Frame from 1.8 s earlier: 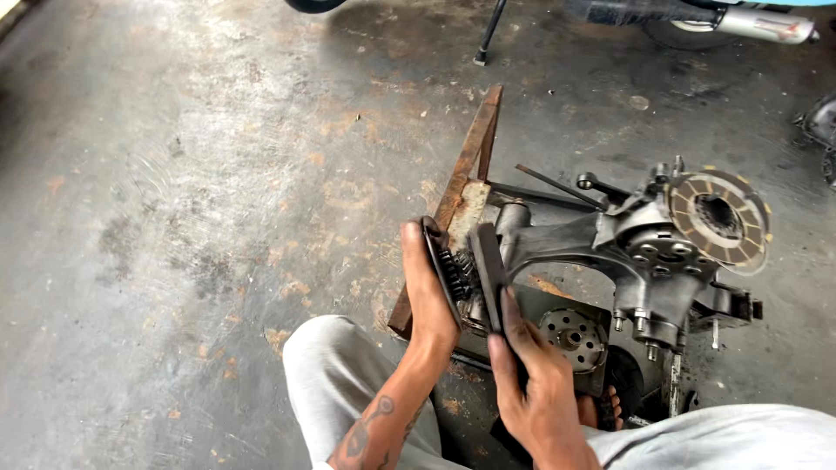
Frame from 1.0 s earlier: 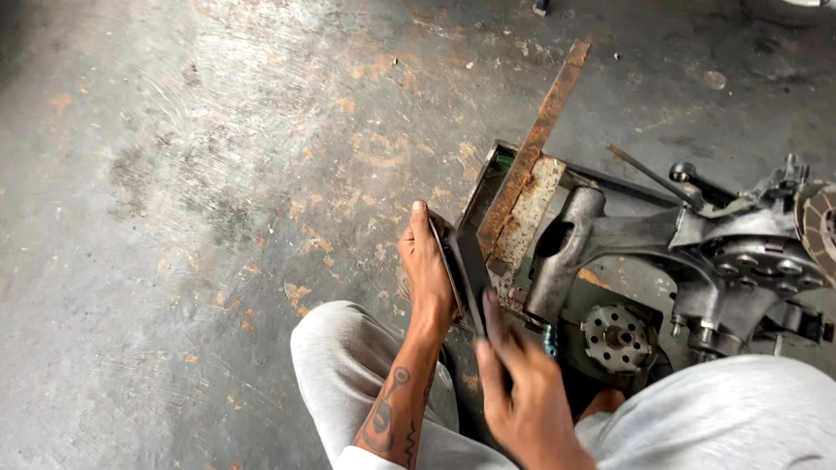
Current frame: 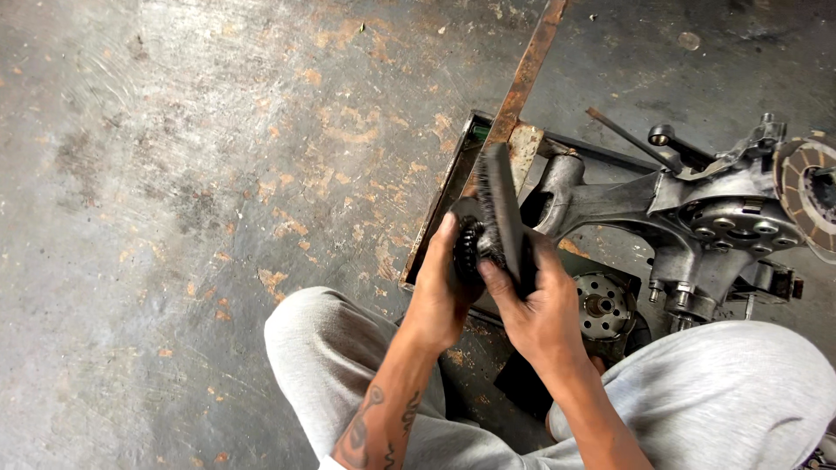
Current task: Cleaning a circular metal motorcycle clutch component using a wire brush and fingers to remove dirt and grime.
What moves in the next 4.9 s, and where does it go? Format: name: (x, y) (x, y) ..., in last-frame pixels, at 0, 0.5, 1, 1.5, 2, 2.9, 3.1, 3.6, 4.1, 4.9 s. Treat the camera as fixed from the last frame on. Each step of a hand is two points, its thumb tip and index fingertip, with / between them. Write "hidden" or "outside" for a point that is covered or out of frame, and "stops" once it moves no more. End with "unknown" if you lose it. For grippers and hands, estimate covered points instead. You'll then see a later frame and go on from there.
dark metal clutch disc with central gear: (470, 249) (432, 234) (421, 238) (459, 262) (424, 228) (451, 267) (446, 257) (420, 229) (438, 256) (412, 227)
black wire brush: (506, 232) (458, 261) (524, 298) (511, 252) (444, 243) (509, 252) (490, 240) (441, 230) (502, 262) (445, 249)
left hand: (455, 221)/(483, 199) (428, 213)/(422, 170) (397, 228)/(402, 177) (403, 243)/(465, 187) (424, 232)/(411, 177) (400, 280)/(435, 175) (401, 243)/(444, 182) (426, 242)/(404, 185) (414, 264)/(425, 173) (405, 237)/(409, 178)
right hand: (485, 264)/(503, 233) (464, 321)/(468, 265) (507, 330)/(544, 263) (480, 287)/(505, 246) (453, 290)/(459, 228) (479, 276)/(486, 262) (472, 276)/(489, 220) (448, 276)/(457, 215) (469, 295)/(482, 269) (446, 288)/(463, 229)

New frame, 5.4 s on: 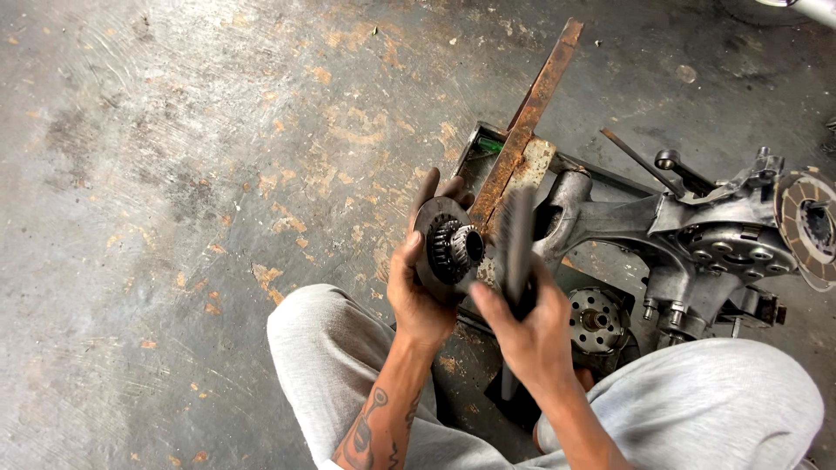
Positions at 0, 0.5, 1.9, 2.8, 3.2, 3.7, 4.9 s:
dark metal clutch disc with central gear: (448, 248) (445, 242) (436, 224) (451, 242) (453, 255) (419, 221) (413, 222)
black wire brush: (515, 274) (492, 234) (473, 233) (508, 250) (510, 261) (448, 244) (444, 274)
left hand: (417, 239)/(435, 174) (406, 213)/(453, 177) (434, 223)/(428, 172) (412, 252)/(424, 173) (370, 227)/(466, 182) (428, 227)/(409, 174) (397, 224)/(397, 176)
right hand: (476, 290)/(495, 281) (472, 253)/(503, 191) (475, 259)/(504, 195) (474, 269)/(494, 243) (482, 281)/(503, 242) (462, 277)/(470, 222) (457, 312)/(467, 261)

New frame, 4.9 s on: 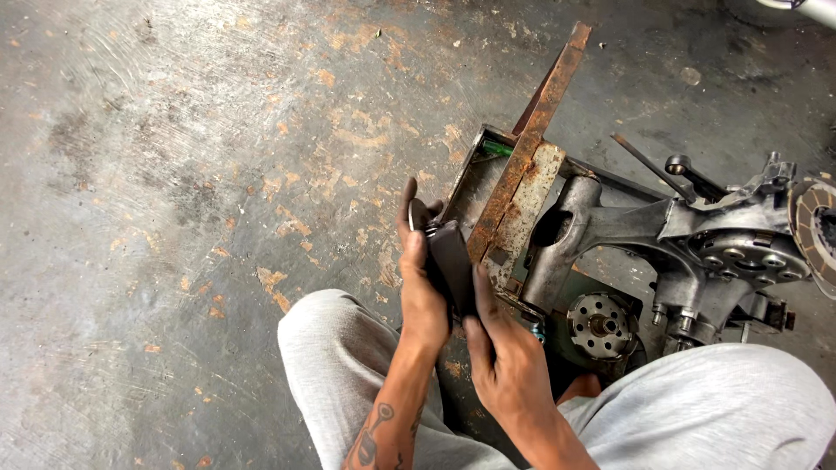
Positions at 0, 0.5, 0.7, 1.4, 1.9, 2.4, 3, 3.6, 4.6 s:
dark metal clutch disc with central gear: (426, 232) (442, 247) (454, 241) (467, 274) (413, 244) (426, 255) (448, 259) (420, 246) (425, 237)
black wire brush: (457, 285) (492, 309) (491, 247) (517, 257) (459, 301) (488, 315) (495, 260) (457, 278) (454, 264)
left hand: (411, 235)/(409, 185) (430, 239)/(422, 190) (466, 259)/(442, 198) (395, 282)/(448, 188) (400, 243)/(378, 185) (416, 257)/(397, 188) (419, 257)/(433, 193) (426, 262)/(402, 196) (421, 248)/(407, 184)
right hand: (470, 323)/(481, 272) (500, 336)/(513, 291) (494, 281)/(515, 234) (489, 298)/(500, 266) (459, 334)/(482, 275) (481, 329)/(494, 275) (472, 297)/(508, 219) (468, 307)/(480, 257) (457, 303)/(468, 246)

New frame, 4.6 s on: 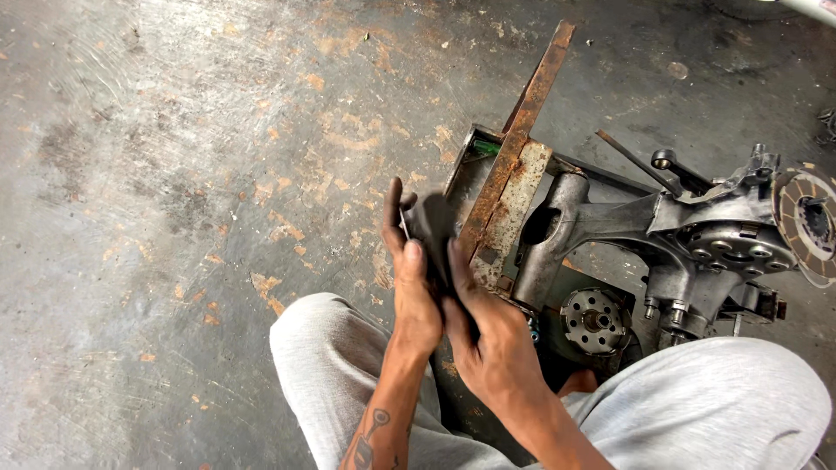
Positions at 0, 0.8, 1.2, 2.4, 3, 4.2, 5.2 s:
dark metal clutch disc with central gear: (413, 238) (450, 266) (448, 262) (461, 269) (391, 239) (446, 255) (499, 234)
black wire brush: (443, 264) (527, 279) (491, 251) (525, 257) (514, 278) (491, 243) (597, 246)
left hand: (408, 249)/(395, 186) (426, 264)/(429, 185) (423, 250)/(439, 196) (397, 263)/(433, 188) (371, 247)/(358, 189) (404, 244)/(458, 193) (457, 241)/(440, 192)
right hand: (448, 303)/(457, 245) (487, 291)/(481, 257) (462, 296)/(512, 205) (474, 271)/(483, 247) (508, 307)/(530, 262) (460, 282)/(520, 206) (540, 237)/(546, 262)

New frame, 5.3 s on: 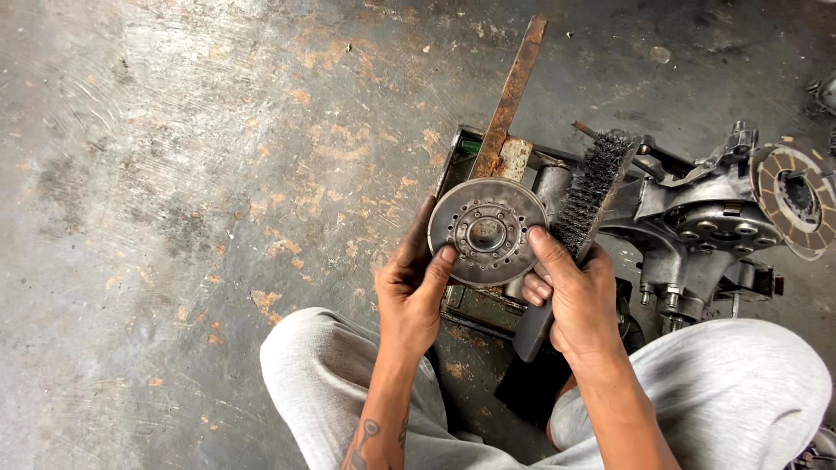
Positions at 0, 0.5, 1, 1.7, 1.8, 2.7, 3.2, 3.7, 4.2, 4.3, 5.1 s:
dark metal clutch disc with central gear: (487, 232) (492, 238) (440, 257) (443, 268) (442, 264) (365, 266) (459, 266) (610, 295) outside outside outside
black wire brush: (577, 239) (574, 246) (493, 260) (483, 284) (462, 313) (501, 259) (474, 229) (475, 249) stops
left hand: (450, 247)/(427, 199) (459, 252)/(443, 211) (405, 238)/(434, 226) (446, 263)/(425, 228) (429, 259)/(420, 228) (398, 264)/(414, 263) (467, 249)/(480, 247) (619, 285)/(598, 268) (831, 288)/outside outside (810, 232)/(810, 213)
right hand: (530, 226)/(543, 254) (534, 232)/(549, 260) (493, 260)/(523, 205) (481, 298)/(481, 254) (472, 349)/(464, 301) (484, 286)/(521, 247) (481, 255)/(497, 258) (622, 331)/(617, 301) outside outside outside

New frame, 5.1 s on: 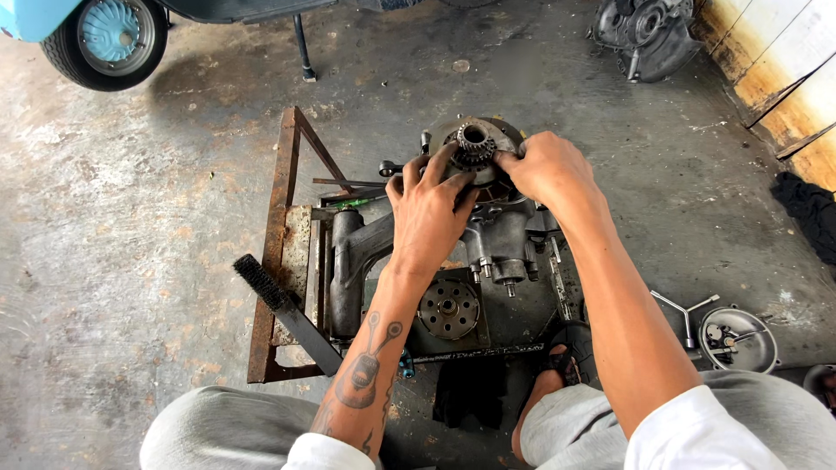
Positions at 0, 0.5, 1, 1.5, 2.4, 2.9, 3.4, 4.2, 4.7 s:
dark metal clutch disc with central gear: (478, 148) (473, 149) (473, 169) stops
perforated silver clutch plate with shaft: (448, 308) (448, 308) (448, 308) (448, 308) (442, 303) (440, 332) (433, 335) (357, 333) (236, 344)
left hand: (473, 191)/(471, 176) (470, 197)/(435, 160) (420, 223)/(416, 198) (424, 335)/(423, 324) (410, 323)/(402, 309) (458, 356)/(437, 304) (447, 361)/(414, 299) (281, 329)/(328, 299) (138, 371)/(193, 295)
right hand: (502, 159)/(517, 179) (528, 167)/(522, 192) (532, 189)/(526, 211) (455, 318)/(461, 299) (433, 304)/(439, 286) (428, 304)/(416, 301) (453, 304)/(443, 320) (457, 294)/(445, 290) (372, 343)/(369, 327)

